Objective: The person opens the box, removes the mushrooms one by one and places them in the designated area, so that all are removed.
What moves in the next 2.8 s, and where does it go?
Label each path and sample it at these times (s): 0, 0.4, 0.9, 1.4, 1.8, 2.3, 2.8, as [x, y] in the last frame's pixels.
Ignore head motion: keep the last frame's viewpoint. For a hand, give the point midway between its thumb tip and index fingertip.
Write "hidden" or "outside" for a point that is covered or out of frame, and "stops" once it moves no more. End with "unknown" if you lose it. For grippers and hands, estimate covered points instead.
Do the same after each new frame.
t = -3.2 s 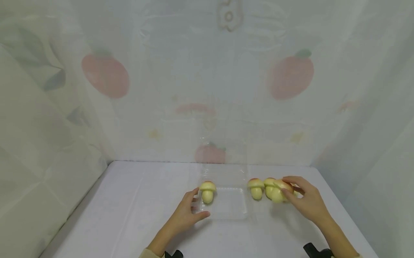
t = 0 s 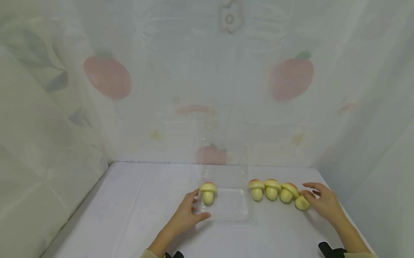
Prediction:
right hand: [299, 190] [291, 186] [277, 182] [261, 179] [249, 180] [236, 182] [226, 182]

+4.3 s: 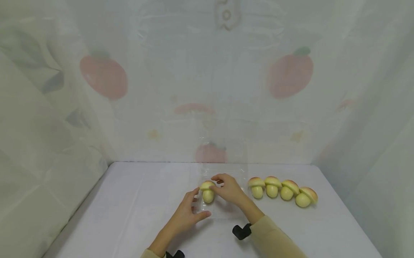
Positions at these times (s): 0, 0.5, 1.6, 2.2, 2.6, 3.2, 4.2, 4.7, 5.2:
yellow toy mushroom with reddish cap: [208, 191] [208, 192] [212, 194] [216, 193] [220, 193] [229, 193] [248, 192] [258, 192] [266, 194]
right hand: [206, 184] [203, 186] [206, 187] [211, 186] [215, 187] [225, 189] [244, 188] [256, 188] [263, 190]

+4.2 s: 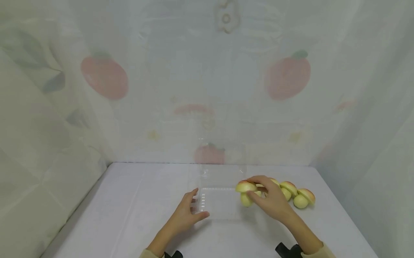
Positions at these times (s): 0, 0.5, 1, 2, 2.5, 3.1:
yellow toy mushroom with reddish cap: [246, 192] [256, 193] [264, 195] [268, 203] stops
right hand: [243, 188] [254, 188] [261, 190] [264, 198] stops

